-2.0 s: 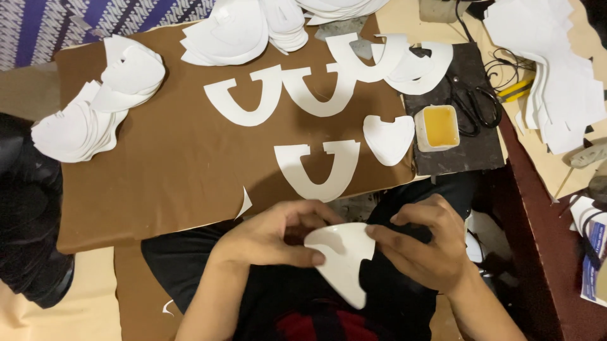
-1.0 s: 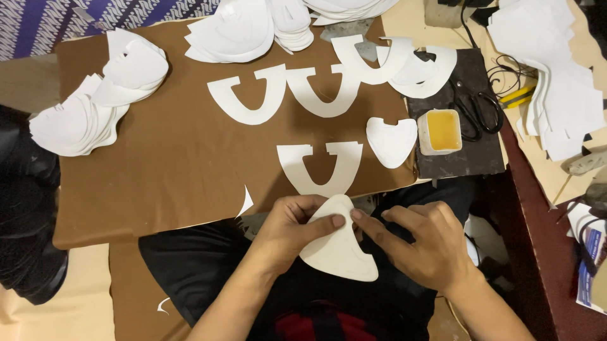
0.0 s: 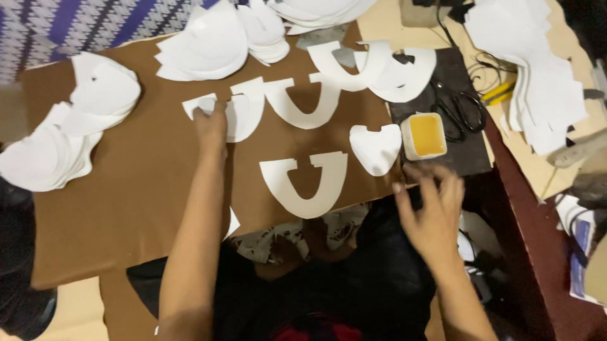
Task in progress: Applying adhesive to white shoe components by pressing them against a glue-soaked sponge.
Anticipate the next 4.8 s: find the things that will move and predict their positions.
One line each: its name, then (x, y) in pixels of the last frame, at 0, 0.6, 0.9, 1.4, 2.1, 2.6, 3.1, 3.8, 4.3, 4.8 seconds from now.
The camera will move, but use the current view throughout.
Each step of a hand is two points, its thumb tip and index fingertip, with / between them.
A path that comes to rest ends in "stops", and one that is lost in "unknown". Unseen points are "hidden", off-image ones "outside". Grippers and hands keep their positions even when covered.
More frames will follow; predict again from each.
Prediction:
white notched shield-shaped shoe piece: (224, 116) (227, 117) (227, 117) (227, 117) (227, 117) (227, 117) (227, 117) (329, 236) (329, 274) (328, 254)
white notched shield-shaped shoe piece: (376, 149) (376, 149) (376, 149) (383, 147) (314, 216) (325, 242) (317, 231) hidden hidden hidden
left hand: (225, 98)/(200, 105) (324, 167)/(322, 170) (367, 160)/(352, 143) (369, 152)/(361, 137) (336, 213)/(332, 204) (348, 240)/(342, 222) (328, 223)/(324, 190) (300, 232)/(315, 189) (340, 270)/(349, 252) (334, 242)/(334, 241)
right hand: (396, 183)/(406, 169) (413, 151)/(426, 141) (433, 150)/(434, 140) (428, 170)/(438, 164) (403, 214)/(394, 202) (370, 233)/(354, 237) (373, 229)/(357, 228) (361, 236)/(379, 190) (365, 243)/(347, 237) (374, 243)/(350, 239)

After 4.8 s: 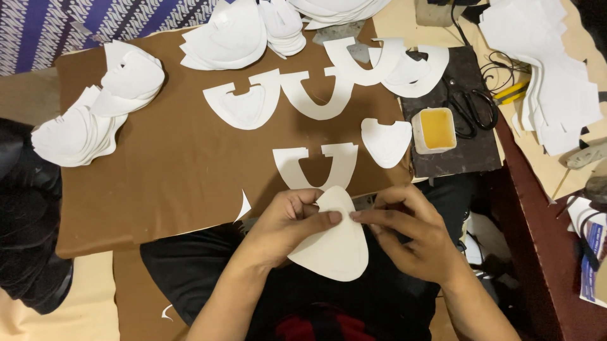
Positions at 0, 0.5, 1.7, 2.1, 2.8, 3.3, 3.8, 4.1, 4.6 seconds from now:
white notched shield-shaped shoe piece: (334, 240) (325, 222) (341, 253) (335, 264) (341, 252) (332, 239) (324, 226) (323, 208) (330, 203)
left hand: (341, 216)/(341, 217) (327, 197)/(333, 197) (346, 233)/(350, 230) (343, 241)/(347, 238) (342, 227)/(342, 226) (334, 214)/(336, 215) (332, 221)/(327, 209) (334, 205)/(335, 196) (341, 197)/(339, 197)
right hand: (379, 220)/(357, 214) (384, 224)/(361, 219) (366, 238)/(357, 211) (379, 231)/(354, 221) (370, 223)/(359, 216) (371, 242)/(364, 233) (404, 187)/(431, 166) (423, 156)/(437, 133) (434, 149)/(436, 138)

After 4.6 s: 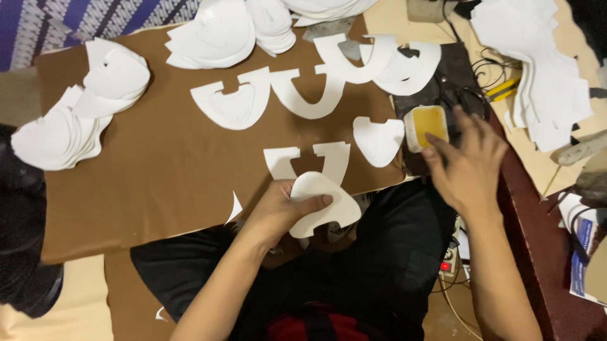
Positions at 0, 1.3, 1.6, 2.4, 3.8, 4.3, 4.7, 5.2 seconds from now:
white notched shield-shaped shoe piece: (322, 204) (318, 226) (314, 222) (334, 277) (293, 134) (288, 86) stops
left hand: (331, 199)/(329, 199) (337, 224)/(331, 219) (331, 215)/(326, 210) (346, 260)/(351, 242) (260, 148)/(256, 143) (274, 178)/(271, 166) (318, 167)/(317, 174) (372, 140)/(356, 117)
right hand: (426, 148)/(427, 136) (355, 228)/(351, 225) (359, 223)/(355, 223) (363, 219)/(353, 232) (302, 140)/(328, 104) (306, 102)/(329, 57) (411, 147)/(434, 133) (418, 142)/(426, 137)

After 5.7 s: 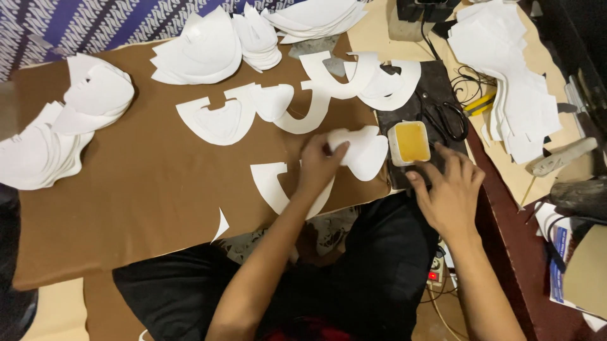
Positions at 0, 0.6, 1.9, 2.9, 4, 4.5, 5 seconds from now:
white notched shield-shaped shoe piece: (353, 147) (289, 198) (299, 244) (284, 214) (294, 259) (290, 242) (293, 239)
left hand: (351, 145)/(336, 142) (306, 197)/(297, 177) (318, 249)/(311, 213) (289, 212)/(296, 185) (313, 258)/(319, 232) (305, 229)/(305, 212) (300, 226)/(302, 205)
right hand: (409, 174)/(418, 166) (395, 187)/(407, 188) (356, 226)/(335, 231) (344, 240)/(315, 229) (340, 241)/(320, 235) (347, 230)/(326, 220) (355, 225)/(327, 215)

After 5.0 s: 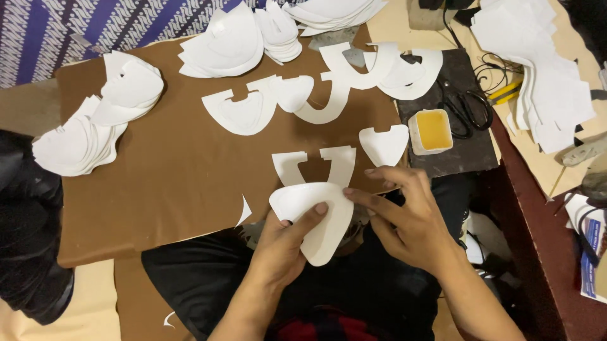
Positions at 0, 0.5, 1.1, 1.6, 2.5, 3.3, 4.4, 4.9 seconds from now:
white notched shield-shaped shoe piece: (316, 217) (316, 204) (309, 196) (313, 231) (314, 224) (312, 218) (317, 220) (318, 221)
left hand: (323, 203)/(325, 185) (320, 192)/(323, 178) (306, 184)/(307, 167) (327, 225)/(332, 224) (320, 213)/(320, 203) (314, 203)/(317, 198) (317, 207)/(321, 204) (318, 206)/(324, 201)
right hand: (377, 204)/(350, 192) (372, 208)/(351, 191) (345, 233)/(364, 183) (354, 245)/(344, 211) (369, 234)/(349, 216) (367, 233)/(357, 214) (364, 239)/(357, 214) (371, 235)/(364, 210)

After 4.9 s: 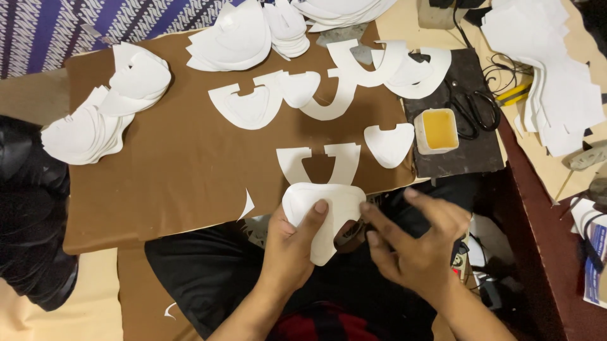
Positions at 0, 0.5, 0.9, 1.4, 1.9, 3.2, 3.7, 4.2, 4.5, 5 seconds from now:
white notched shield-shaped shoe piece: (322, 216) (326, 225) (320, 216) (320, 201) (339, 145) (358, 58) stops
white U-shaped shoe piece: (319, 169) (319, 169) (319, 169) (319, 169) (319, 169) (317, 167) (316, 170) (360, 150) (369, 148) (373, 140)
left hand: (322, 201)/(328, 197) (330, 215)/(334, 210) (320, 204)/(326, 198) (314, 191)/(319, 175) (321, 167)/(315, 155) (296, 171)/(282, 171) (300, 178)/(283, 176) (335, 182)/(325, 175) (351, 170)/(345, 168) (339, 169)/(332, 158)
right hand: (375, 232)/(368, 207) (386, 231)/(371, 208) (391, 224)/(369, 205) (374, 220)/(413, 168) (338, 161)/(377, 125) (338, 172)/(371, 142) (337, 172)/(375, 136) (380, 151)/(417, 116) (379, 164)/(417, 142) (384, 161)/(398, 142)

